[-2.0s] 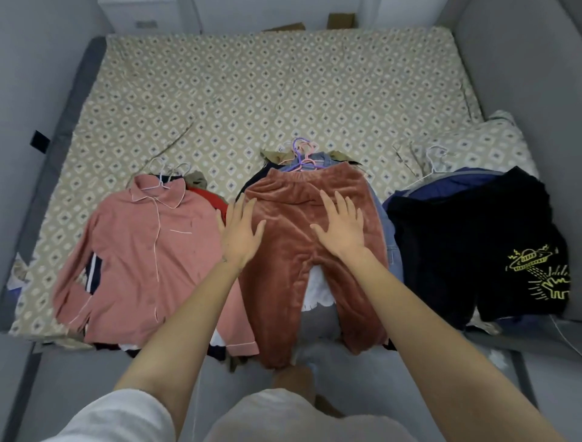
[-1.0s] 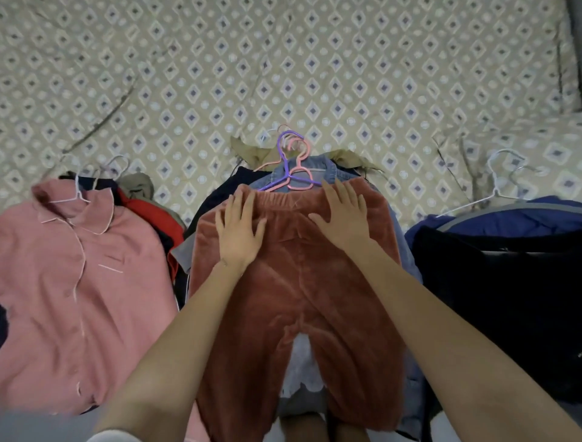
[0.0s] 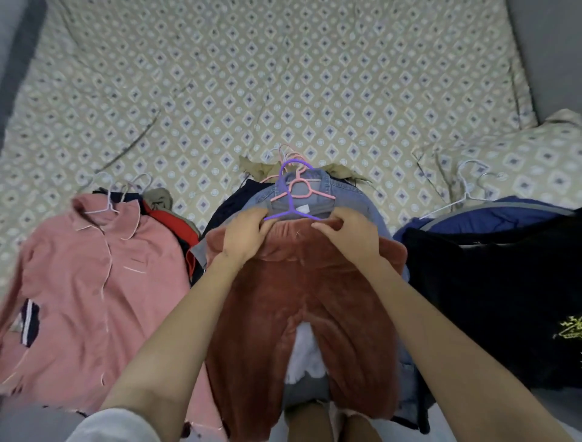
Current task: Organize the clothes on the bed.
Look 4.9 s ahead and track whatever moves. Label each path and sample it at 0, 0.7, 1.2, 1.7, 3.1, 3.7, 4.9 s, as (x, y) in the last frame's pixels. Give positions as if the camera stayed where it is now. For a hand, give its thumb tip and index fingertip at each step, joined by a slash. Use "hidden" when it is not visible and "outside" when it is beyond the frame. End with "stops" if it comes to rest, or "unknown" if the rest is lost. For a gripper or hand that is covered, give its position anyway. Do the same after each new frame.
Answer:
rust velvet pants on purple hanger: (300, 292) outside outside hidden outside (516, 299) (508, 288)
left hand: (273, 217)/(263, 226) outside unknown
right hand: (314, 222)/(334, 229) outside unknown

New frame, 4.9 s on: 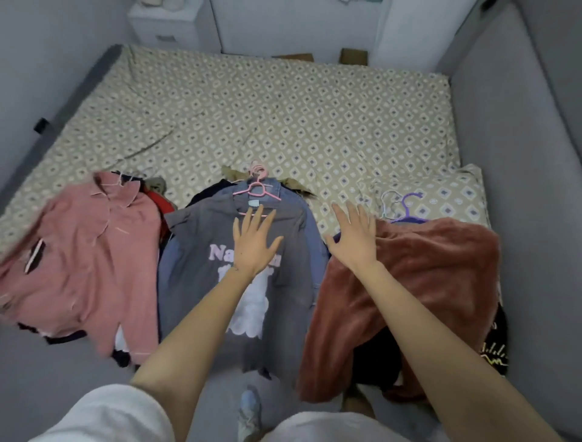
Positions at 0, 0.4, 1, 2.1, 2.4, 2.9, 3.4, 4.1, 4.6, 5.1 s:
gray printed shirt on pink hanger: (241, 287) (241, 287) (241, 287) (241, 279) (223, 283) (175, 374) outside outside outside outside
left hand: (280, 235)/(272, 212) (186, 244)/(177, 217) (197, 215)/(191, 195) (222, 205)/(219, 207) (202, 206)/(191, 216) (125, 300)/(113, 316) outside outside outside outside
right hand: (326, 233)/(336, 204) (251, 251)/(266, 217) (247, 217)/(259, 193) (269, 203)/(276, 211) (254, 210)/(264, 220) (210, 291)/(234, 298) (71, 331)/(106, 345) outside outside outside/(25, 182)

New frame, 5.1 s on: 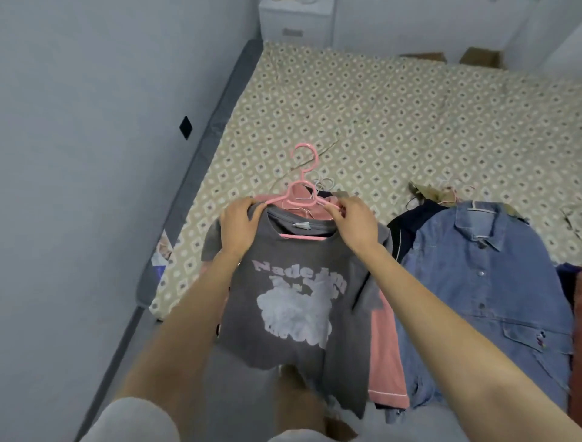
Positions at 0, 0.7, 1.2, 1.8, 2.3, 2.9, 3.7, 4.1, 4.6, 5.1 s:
gray printed shirt on pink hanger: (296, 296) (296, 290) (286, 285) stops
blue denim jacket on hanger: (482, 301) (482, 301) (482, 301) (482, 301) (482, 301) (482, 301) (490, 324) (555, 373) outside outside
left hand: (260, 203)/(259, 211) (281, 202)/(277, 203) (318, 210)/(317, 194) (449, 264)/(437, 237) (481, 269)/(469, 243) (455, 227)/(449, 213) (496, 239)/(486, 241) outside outside outside
right hand: (325, 203)/(338, 215) (327, 213)/(330, 209) (352, 214)/(364, 195) (496, 286)/(512, 257) (543, 289)/(557, 263) (507, 235)/(521, 220) (551, 250)/(565, 261) outside outside outside

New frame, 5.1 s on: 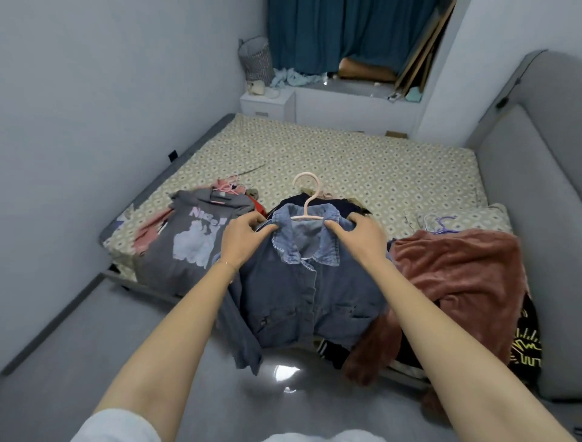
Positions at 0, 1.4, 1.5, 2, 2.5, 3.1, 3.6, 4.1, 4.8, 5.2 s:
blue denim jacket on hanger: (305, 287) (117, 274) (113, 260) (118, 220) (140, 196) (192, 205) (209, 225) stops
left hand: (277, 225)/(265, 231) (57, 204)/(51, 209) (53, 192)/(46, 199) (66, 157)/(65, 165) (124, 133)/(121, 137) (173, 151)/(170, 152) (196, 169)/(198, 170) (208, 172)/(211, 167) (254, 185)/(256, 175) (281, 195)/(282, 184)
right hand: (328, 220)/(354, 234) (125, 204)/(152, 212) (117, 191)/(143, 198) (117, 156)/(132, 167) (155, 137)/(163, 145) (201, 152)/(207, 155) (225, 173)/(231, 176) (228, 177)/(239, 170) (275, 197)/(289, 184) (308, 208)/(323, 194)

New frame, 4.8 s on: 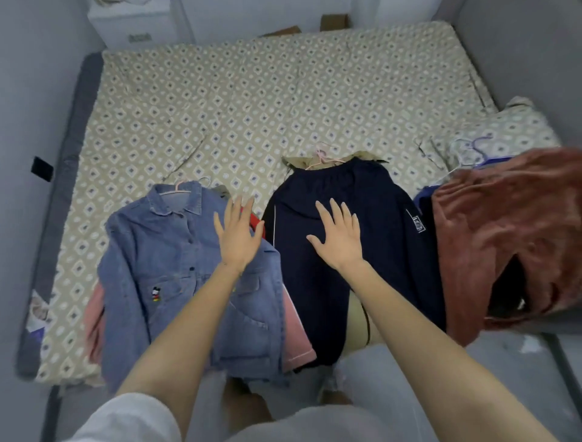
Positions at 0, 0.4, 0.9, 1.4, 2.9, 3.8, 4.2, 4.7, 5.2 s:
navy pants on pink hanger: (341, 251) (341, 251) (341, 251) (341, 251) (368, 247) (469, 398) (566, 410) outside outside
left hand: (260, 220)/(251, 199) (315, 221)/(305, 200) (313, 199)/(303, 180) (314, 186)/(302, 173) (362, 210)/(349, 213) outside/(507, 432) outside outside outside
right hand: (311, 232)/(322, 200) (372, 230)/(383, 197) (372, 202)/(383, 176) (353, 181)/(359, 161) (404, 197)/(431, 201) outside outside outside outside

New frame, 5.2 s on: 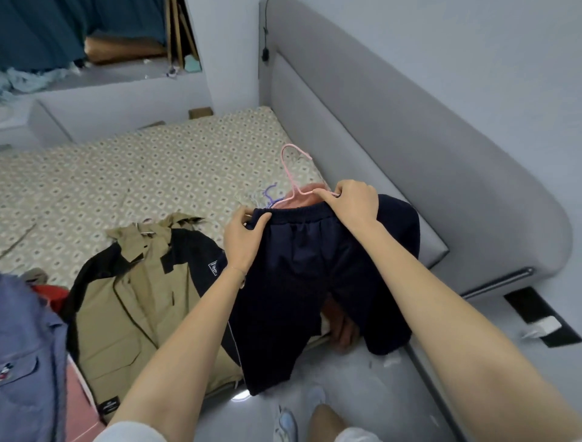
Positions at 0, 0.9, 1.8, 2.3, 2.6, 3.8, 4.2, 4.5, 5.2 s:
navy pants on pink hanger: (318, 278) (295, 257) (305, 248) stops
khaki and black jacket on hanger: (141, 310) (141, 310) (141, 310) (141, 310) (141, 310) (158, 302) (140, 318) (117, 342) (81, 402)
left hand: (268, 212)/(260, 220) (258, 193)/(251, 198) (175, 220)/(168, 209) (81, 261)/(72, 250) (97, 263)/(90, 256) (110, 249)/(106, 257) (87, 266)/(80, 274) (54, 293)/(49, 302) (2, 343)/outside
right hand: (313, 189)/(342, 202) (286, 177)/(296, 184) (209, 208)/(212, 192) (128, 240)/(138, 220) (138, 244)/(148, 226) (151, 243)/(170, 235) (133, 255)/(153, 251) (111, 281)/(136, 280) (88, 324)/(133, 320)

